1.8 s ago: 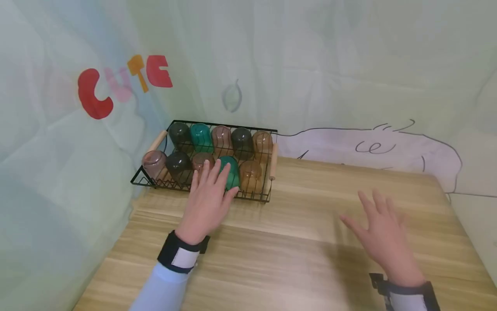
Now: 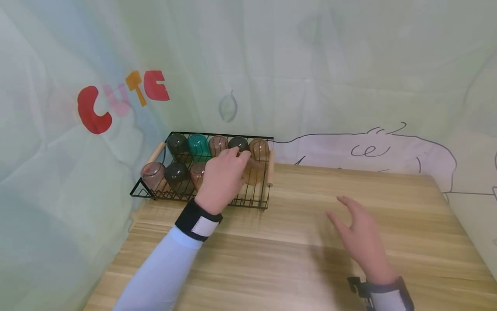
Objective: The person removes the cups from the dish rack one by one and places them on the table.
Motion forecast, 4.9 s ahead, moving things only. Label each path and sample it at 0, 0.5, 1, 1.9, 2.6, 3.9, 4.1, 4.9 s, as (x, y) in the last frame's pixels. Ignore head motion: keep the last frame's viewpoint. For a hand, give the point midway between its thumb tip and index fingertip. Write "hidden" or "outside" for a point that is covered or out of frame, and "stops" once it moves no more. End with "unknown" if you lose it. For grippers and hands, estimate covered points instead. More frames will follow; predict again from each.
amber translucent cup: (253, 171) (267, 172) (280, 168) (306, 168) (308, 169) (337, 163) (350, 162) (403, 163)
left hand: (236, 166) (252, 170) (264, 168) (286, 168) (290, 176) (270, 171) (264, 170) (257, 177)
right hand: (322, 202) (329, 197) (326, 194) (313, 176) (307, 169) (331, 161) (344, 161) (394, 160)

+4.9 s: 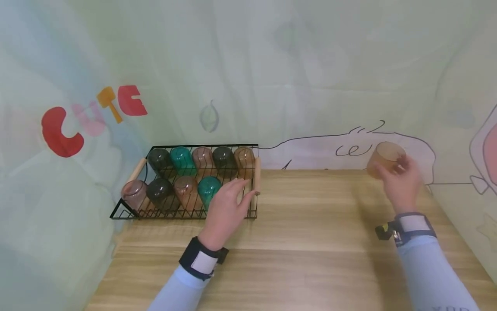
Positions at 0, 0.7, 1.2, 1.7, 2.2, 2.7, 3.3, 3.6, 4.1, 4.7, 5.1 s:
amber translucent cup: (385, 161) (401, 170) (399, 174) stops
teal translucent cup: (209, 191) (209, 191) (209, 191) (209, 191) (209, 191) (209, 191) (209, 191) (209, 191) (224, 196) (224, 197) (233, 186)
left hand: (242, 186) (242, 188) (241, 189) (243, 190) (233, 182) (220, 184) (217, 185) (218, 186) (211, 190) (210, 185) (218, 176)
right hand: (377, 157) (394, 167) (392, 171) (394, 172) (399, 164) (340, 181) (299, 202) (292, 206) stops

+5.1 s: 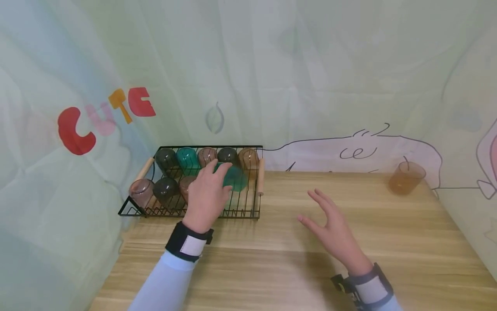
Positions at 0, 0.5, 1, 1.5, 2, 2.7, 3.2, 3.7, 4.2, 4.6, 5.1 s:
teal translucent cup: (232, 178) (251, 170) (269, 172) (281, 177) (284, 178) (292, 183) (293, 183) (307, 178) (342, 171) (364, 170) (372, 172)
left hand: (222, 175) (236, 171) (252, 174) (264, 178) (267, 181) (277, 192) (283, 193) (268, 187) (240, 178) (222, 178) (222, 182)
right hand: (294, 203) (299, 197) (298, 193) (291, 189) (289, 184) (292, 179) (290, 181) (302, 177) (335, 169) (357, 167) (365, 168)

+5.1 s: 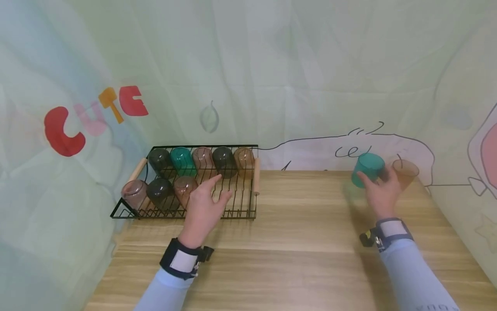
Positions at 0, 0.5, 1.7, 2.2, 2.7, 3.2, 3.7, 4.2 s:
pink translucent cup: (185, 190) (185, 190) (185, 190) hidden hidden hidden (191, 190) (198, 189)
left hand: (218, 183) (219, 184) (217, 185) (204, 179) (200, 179) (197, 181) stops
right hand: (360, 166) (363, 169) (367, 173) (363, 167) (312, 187) (299, 207) unknown

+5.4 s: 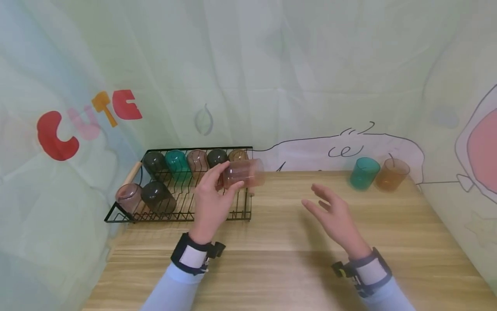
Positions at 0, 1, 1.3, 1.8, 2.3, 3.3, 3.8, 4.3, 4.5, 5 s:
pink translucent cup: (244, 174) (275, 178) (278, 178) (283, 180) (287, 181) (310, 169) (329, 167) (337, 171) stops
left hand: (227, 172) (254, 179) (258, 180) (266, 186) (268, 190) (240, 176) (226, 179) (223, 184) stops
right hand: (298, 191) (284, 185) (280, 183) (281, 181) (282, 181) (303, 169) (320, 167) (330, 170) stops

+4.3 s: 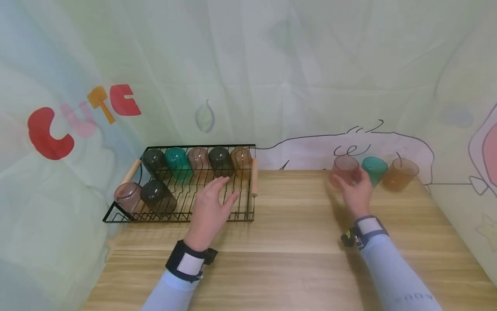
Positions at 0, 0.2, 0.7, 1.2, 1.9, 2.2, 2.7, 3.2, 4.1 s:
dark gray translucent cup: (158, 196) (158, 196) (158, 196) (158, 196) (158, 196) (158, 196) (158, 196) (158, 196) (167, 201)
left hand: (225, 185) (224, 186) (222, 187) (221, 188) (206, 182) (184, 179) (169, 179) (166, 183) (162, 190)
right hand: (336, 170) (336, 169) (336, 170) (337, 170) (341, 167) (343, 165) (313, 179) (295, 200) (294, 203)

